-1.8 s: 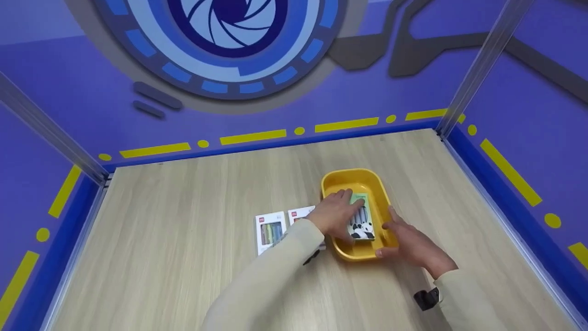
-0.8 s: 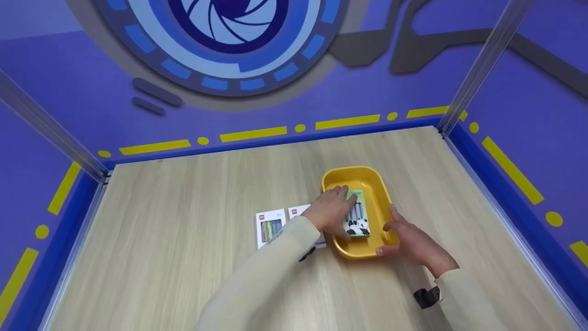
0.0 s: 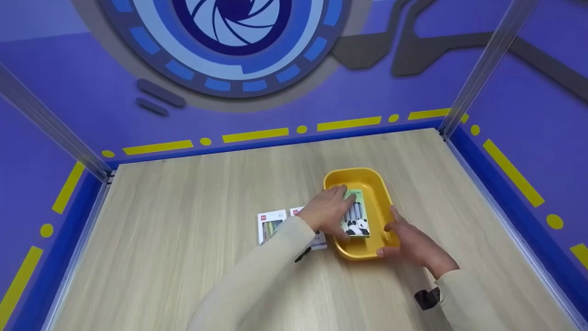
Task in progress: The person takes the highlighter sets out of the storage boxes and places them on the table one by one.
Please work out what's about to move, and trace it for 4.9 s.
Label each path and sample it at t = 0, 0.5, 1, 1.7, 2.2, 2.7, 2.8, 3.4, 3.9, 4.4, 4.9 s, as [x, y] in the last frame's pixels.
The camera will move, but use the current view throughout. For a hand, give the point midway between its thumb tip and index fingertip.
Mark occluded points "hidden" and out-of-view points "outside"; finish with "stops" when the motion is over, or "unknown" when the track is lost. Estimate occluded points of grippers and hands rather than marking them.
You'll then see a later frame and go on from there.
green panda highlighter box: [353, 213] [351, 211] [349, 209] [339, 209] [332, 210] [323, 210] [322, 210] [309, 211] [302, 212] [295, 216] [284, 218]

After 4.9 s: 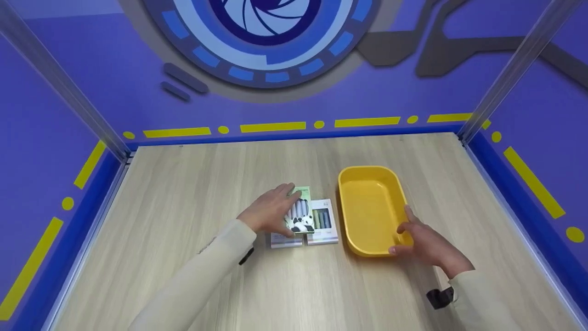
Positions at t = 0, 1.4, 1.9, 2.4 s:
green panda highlighter box: [298, 210] [266, 219] [258, 223] [254, 225]
left hand: [301, 217] [270, 224] [260, 227] [257, 231]

